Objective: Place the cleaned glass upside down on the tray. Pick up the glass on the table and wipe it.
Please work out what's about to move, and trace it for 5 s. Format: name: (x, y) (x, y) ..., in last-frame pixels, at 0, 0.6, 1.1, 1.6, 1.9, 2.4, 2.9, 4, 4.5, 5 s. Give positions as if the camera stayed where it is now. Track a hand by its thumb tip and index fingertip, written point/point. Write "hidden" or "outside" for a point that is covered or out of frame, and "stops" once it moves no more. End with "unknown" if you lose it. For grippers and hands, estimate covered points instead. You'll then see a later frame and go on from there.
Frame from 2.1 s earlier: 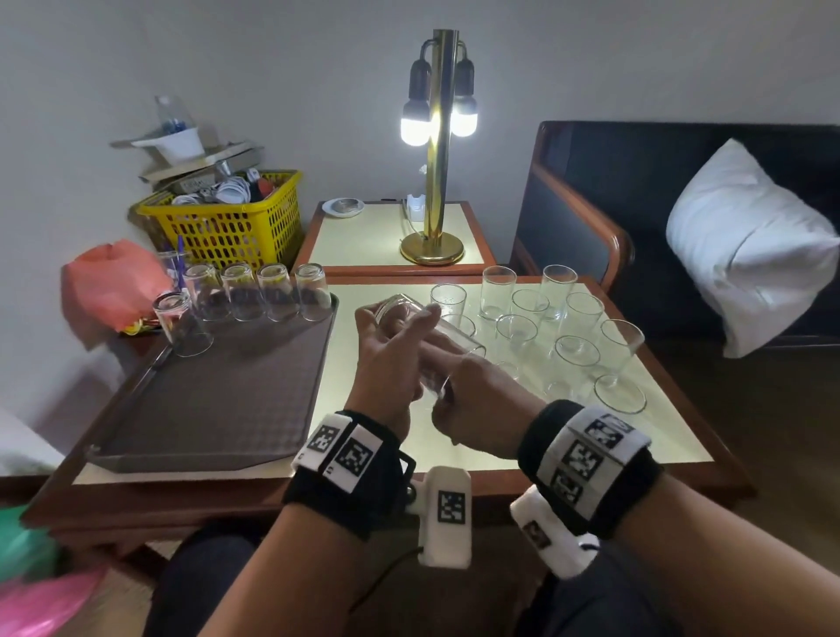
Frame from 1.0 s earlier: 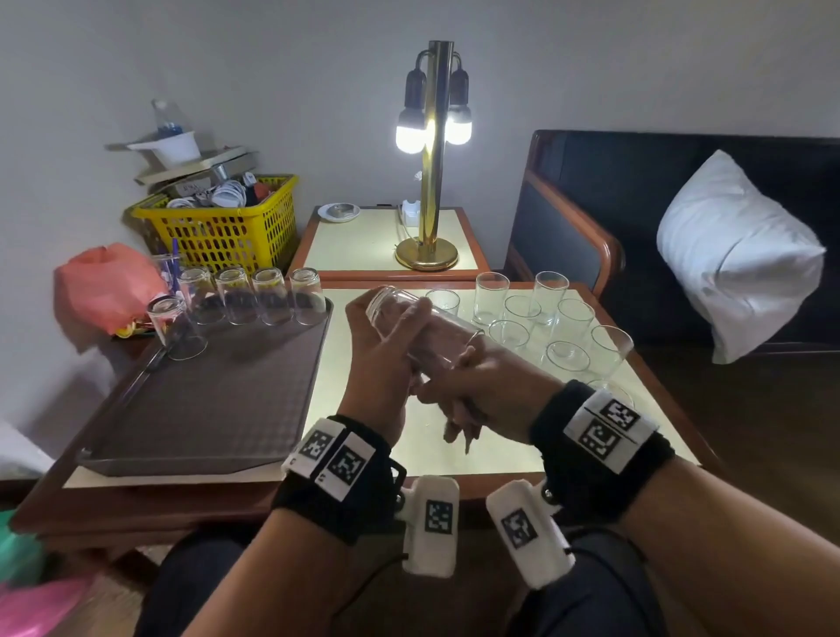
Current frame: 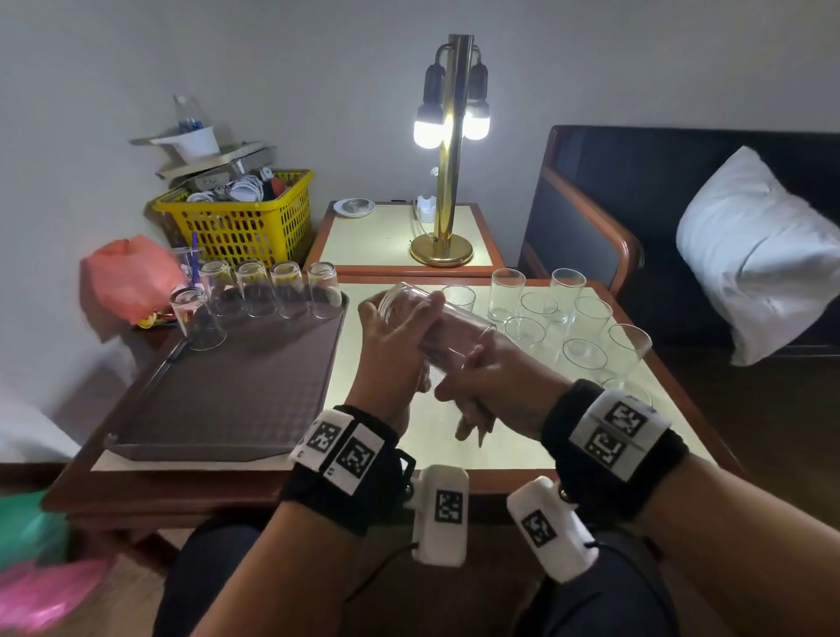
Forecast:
clear drinking glass: (437, 327) (432, 333) (442, 331) (438, 342) (438, 336) (403, 328) hidden hidden (237, 313) (240, 320)
pinkish patterned cloth: (449, 339) (441, 347) (452, 345) (447, 352) (449, 350) (440, 362) hidden hidden hidden (702, 452)
left hand: (441, 293)/(408, 296) (427, 290)/(389, 294) (445, 293)/(407, 293) (440, 302)/(403, 303) (439, 310)/(413, 301) (398, 286)/(397, 302) unknown
right hand: (437, 397)/(414, 355) (439, 384)/(393, 327) (452, 387)/(408, 329) (453, 392)/(399, 343) (435, 404)/(409, 347) (438, 385)/(429, 355) unknown

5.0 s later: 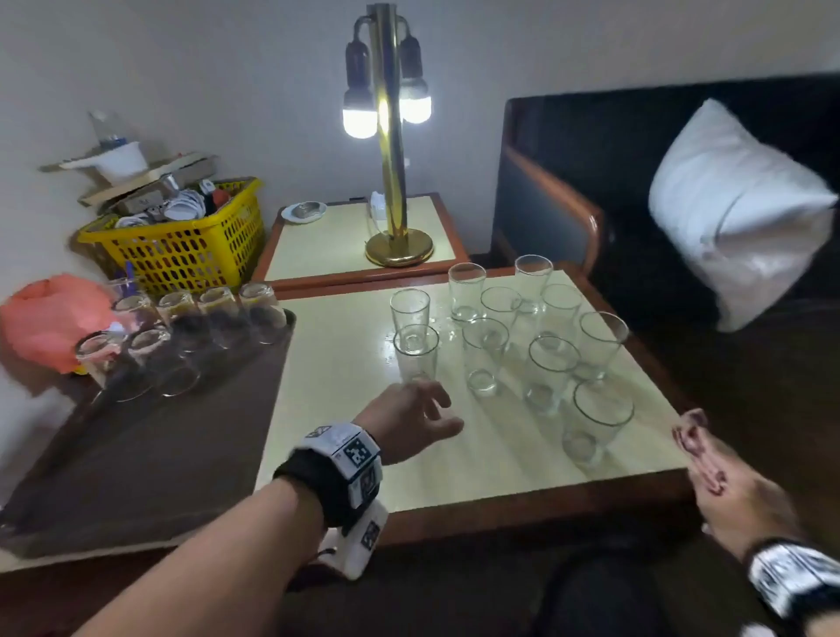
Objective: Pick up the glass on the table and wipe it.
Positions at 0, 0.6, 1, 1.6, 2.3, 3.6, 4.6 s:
clear drinking glass: (595, 420) (571, 422) (484, 401) (401, 359) (387, 373) (407, 394) (388, 366)
pinkish patterned cloth: (698, 450) (698, 451) (682, 410) (455, 354) (377, 442) (403, 428) (388, 419)
left hand: (463, 422)/(448, 408) (622, 447)/(585, 408) (538, 386)/(500, 381) (370, 388)/(373, 379) (324, 369)/(353, 369) (344, 373)/(381, 383) (318, 343)/(372, 350)
right hand: (680, 471)/(681, 419) (700, 479)/(703, 434) (687, 421)/(682, 393) (441, 362)/(431, 330) (374, 388)/(368, 393) (378, 413)/(377, 365) (366, 402)/(372, 345)

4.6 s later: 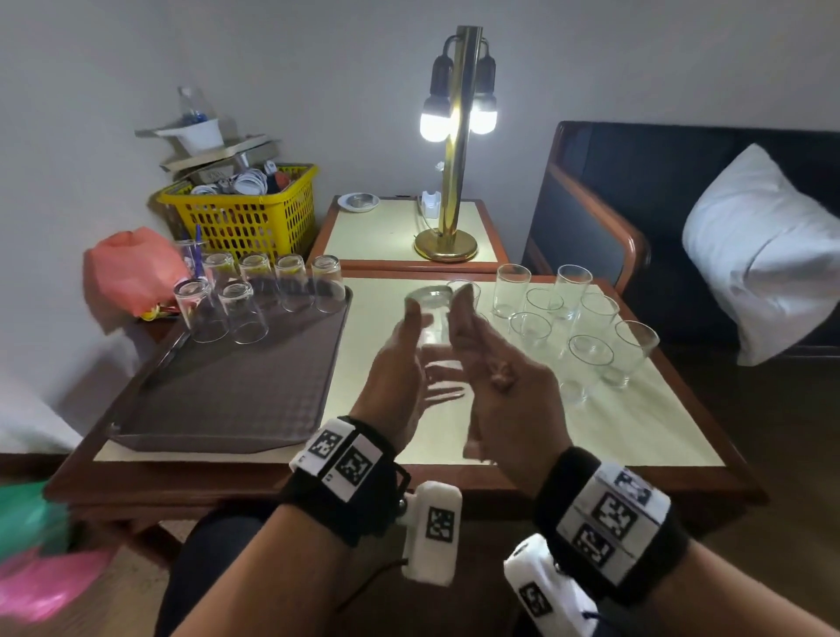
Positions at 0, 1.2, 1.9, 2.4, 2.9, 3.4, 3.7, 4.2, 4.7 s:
clear drinking glass: (436, 344) (455, 337) (450, 338) (432, 325) (420, 319) (432, 323) (421, 316) (437, 324) (455, 326)
pinkish patterned cloth: (475, 361) (491, 341) (487, 340) (472, 341) (462, 343) (474, 339) (465, 342) (474, 334) (489, 317)
left hand: (424, 296)/(454, 313) (450, 299)/(455, 310) (444, 293)/(461, 308) (426, 284)/(448, 299) (419, 274)/(444, 295) (441, 286)/(447, 302) (429, 276)/(442, 296) (434, 283)/(445, 298) (447, 290)/(452, 307)
right hand: (463, 344)/(467, 303) (482, 320)/(482, 284) (475, 318)/(480, 281) (461, 332)/(465, 289) (454, 332)/(458, 288) (464, 320)/(469, 281) (457, 327)/(462, 287) (463, 318)/(469, 278) (479, 297)/(476, 274)

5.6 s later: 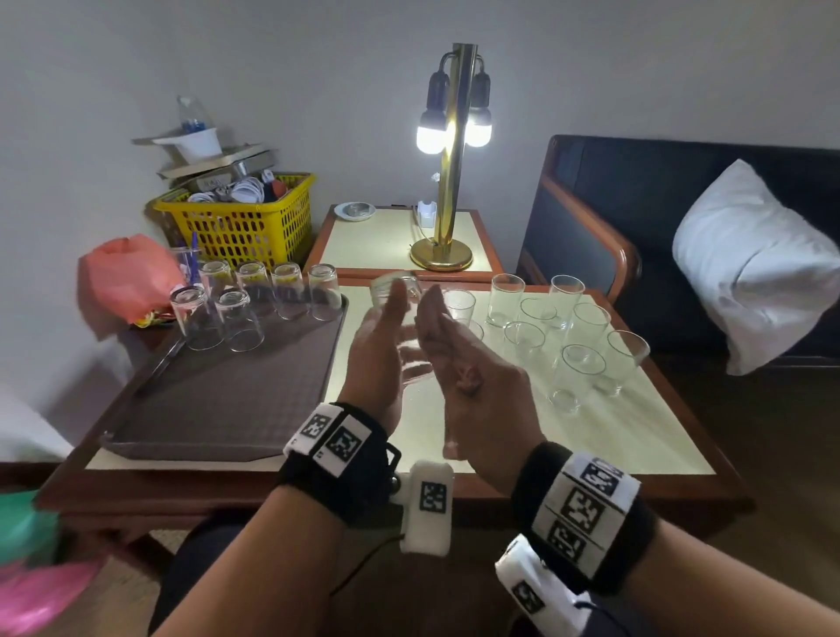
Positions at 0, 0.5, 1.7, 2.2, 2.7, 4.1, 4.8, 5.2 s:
clear drinking glass: (404, 328) (415, 332) (435, 346) (423, 342) (416, 338) (434, 344) (426, 333) (437, 337)
pinkish patterned cloth: (444, 355) (453, 357) (467, 342) (456, 355) (450, 355) (469, 351) (465, 352) (471, 348)
left hand: (405, 285)/(425, 303) (418, 291)/(430, 309) (421, 302)/(440, 322) (410, 300)/(435, 316) (411, 297)/(435, 319) (426, 302)/(448, 325) (438, 291)/(436, 307) (429, 293)/(446, 316)
right hand: (440, 354)/(444, 305) (447, 336)/(449, 302) (455, 325)/(459, 292) (448, 339)/(451, 305) (445, 336)/(445, 305) (460, 327)/(460, 299) (457, 319)/(456, 299) (464, 319)/(463, 295)

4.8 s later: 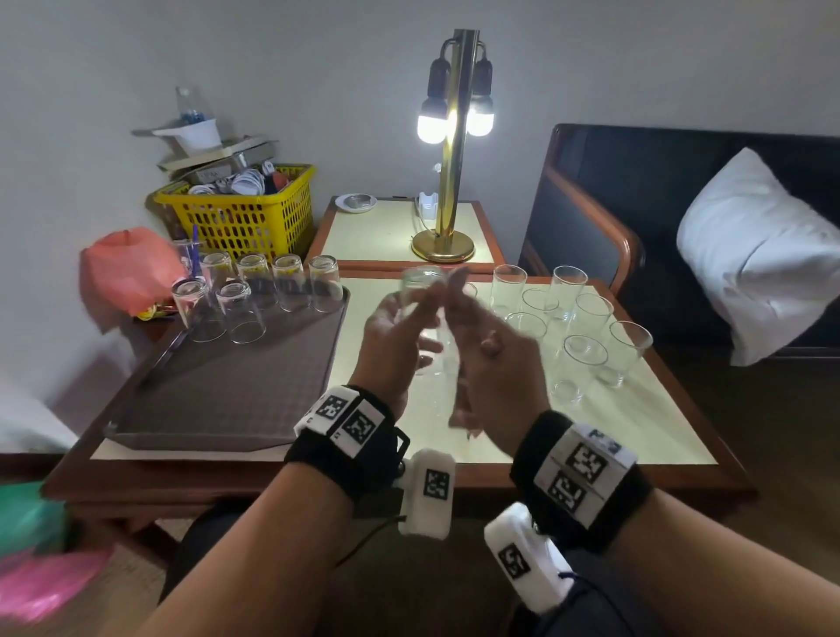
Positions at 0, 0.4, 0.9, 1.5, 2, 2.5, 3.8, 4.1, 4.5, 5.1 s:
clear drinking glass: (427, 323) (437, 327) (413, 321) (440, 366) (439, 361) (440, 361) (448, 376) (450, 382) (437, 373) (450, 374)
pinkish patterned cloth: (466, 341) (472, 337) (456, 342) (460, 306) (448, 309) (448, 314) (462, 325) (460, 332) (460, 335) (475, 331)
left hand: (438, 280)/(436, 296) (429, 283)/(446, 306) (418, 276)/(433, 294) (477, 360)/(443, 329) (468, 358)/(429, 319) (466, 362)/(429, 321) (475, 368)/(438, 333) (480, 379)/(443, 338) (468, 372)/(433, 332) (479, 376)/(447, 333)
right hand: (457, 308)/(456, 289) (465, 308)/(463, 284) (449, 317)/(447, 289) (447, 300)/(428, 289) (457, 313)/(430, 295) (462, 324)/(433, 307) (471, 329)/(448, 312) (470, 338)/(448, 326) (474, 338)/(447, 323) (485, 336)/(459, 318)

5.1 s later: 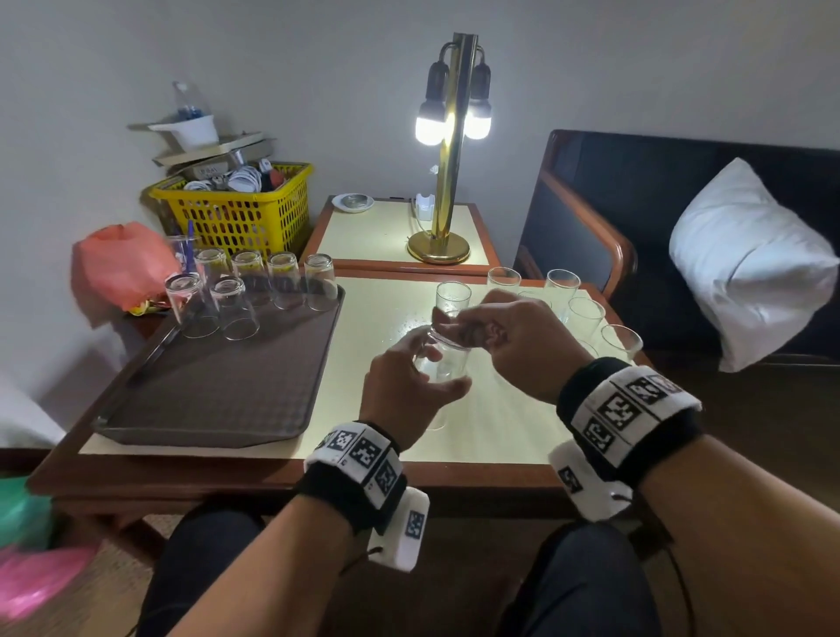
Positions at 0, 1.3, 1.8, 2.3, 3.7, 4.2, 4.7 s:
clear drinking glass: (442, 373) (386, 339) (416, 353) (430, 342) (425, 332) stops
pinkish patterned cloth: (467, 331) (442, 348) (427, 363) (437, 352) stops
left hand: (471, 376)/(440, 333) (386, 300)/(368, 314) (420, 321)/(389, 326) (429, 304)/(402, 306) (424, 302)/(394, 288) stops
right hand: (478, 335)/(452, 318) (440, 352)/(441, 333) (442, 410)/(381, 342) (445, 383)/(390, 337) (423, 392)/(392, 348) (426, 394)/(399, 355) (421, 397)/(394, 346)

